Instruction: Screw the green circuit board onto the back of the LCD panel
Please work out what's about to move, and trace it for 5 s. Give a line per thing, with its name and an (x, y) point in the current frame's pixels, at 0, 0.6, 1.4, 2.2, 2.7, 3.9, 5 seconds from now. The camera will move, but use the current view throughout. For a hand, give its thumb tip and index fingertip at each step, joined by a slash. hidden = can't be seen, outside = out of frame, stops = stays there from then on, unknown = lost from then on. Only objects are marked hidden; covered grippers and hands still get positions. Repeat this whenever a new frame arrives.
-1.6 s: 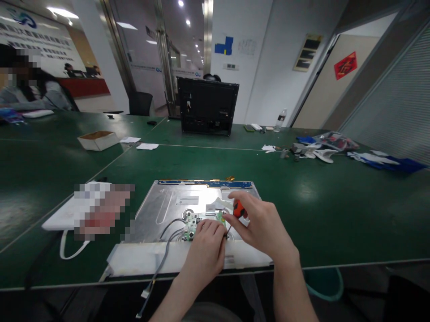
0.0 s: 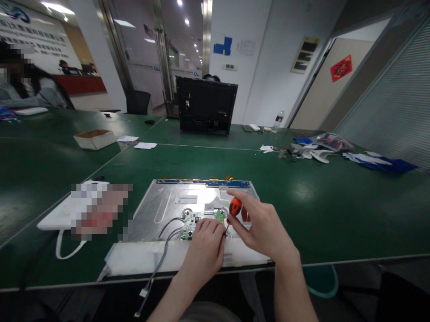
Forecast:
right hand: (233, 216)/(227, 194) (235, 218)/(227, 198) (233, 216)/(229, 201) (230, 214)/(229, 202) (234, 217)/(226, 200) (234, 219)/(226, 199) (226, 219)/(226, 204)

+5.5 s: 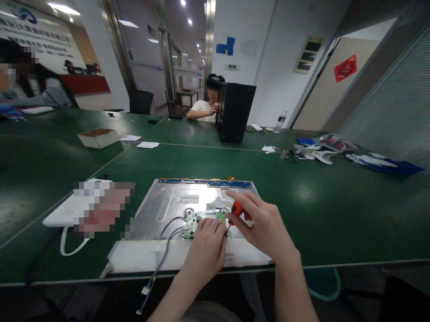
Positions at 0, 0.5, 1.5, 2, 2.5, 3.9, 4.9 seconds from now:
right hand: (232, 215)/(226, 195) (234, 220)/(228, 209) (237, 214)/(226, 201) (237, 215)/(231, 199) (236, 213)/(231, 205) (234, 216)/(233, 203) (236, 215)/(231, 207)

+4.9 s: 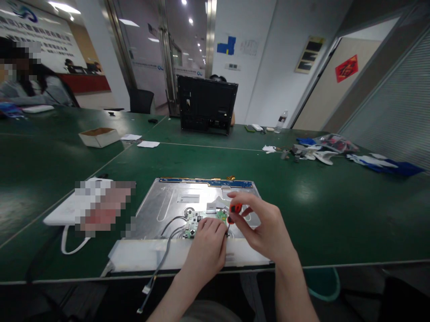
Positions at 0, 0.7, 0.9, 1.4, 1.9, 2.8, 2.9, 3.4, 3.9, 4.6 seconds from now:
right hand: (236, 215)/(231, 207) (236, 213)/(231, 203) (238, 212)/(226, 203) (237, 211)/(232, 198) (239, 212)/(230, 200) (237, 212)/(232, 203) (239, 211)/(229, 201) (236, 212)/(235, 197) (237, 213)/(228, 197) (236, 210)/(228, 198)

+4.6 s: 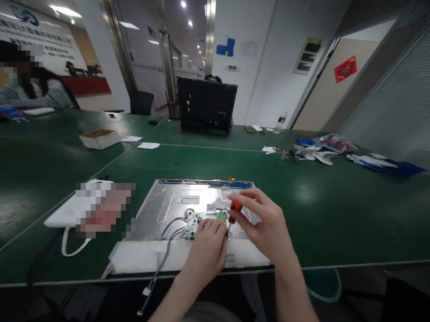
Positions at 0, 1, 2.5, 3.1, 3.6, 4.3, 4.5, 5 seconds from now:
right hand: (236, 211)/(228, 199) (239, 211)/(234, 198) (228, 213)/(235, 205) (231, 211)/(236, 208) (227, 214)/(226, 205) (227, 215)/(226, 204) (221, 212)/(229, 206) (224, 213)/(229, 207)

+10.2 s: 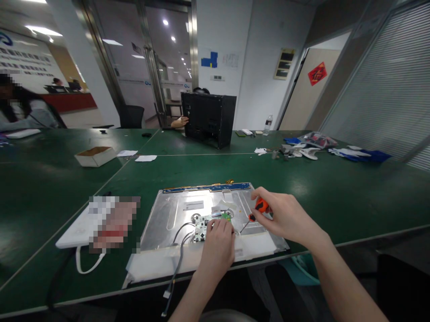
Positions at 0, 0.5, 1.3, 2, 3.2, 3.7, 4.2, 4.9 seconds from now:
orange-handled screwdriver: (259, 209) (261, 209) (262, 213) (255, 225) (284, 201) (300, 208) (303, 210) (291, 193)
LCD panel with green circuit board: (205, 229) (205, 229) (205, 229) (210, 225) (264, 209) (271, 205) (272, 206) (292, 200)
left hand: (232, 235)/(235, 235) (232, 235)/(235, 235) (187, 237)/(181, 225) (175, 243)/(176, 229) (248, 236)/(239, 216) (259, 227)/(248, 211) (258, 227)/(249, 210) (277, 235)/(271, 214)
right hand: (255, 210)/(253, 202) (257, 210)/(255, 201) (259, 211)/(257, 211) (252, 224)/(253, 223) (281, 201)/(282, 201) (293, 208)/(295, 209) (299, 212)/(299, 211) (285, 194)/(288, 196)

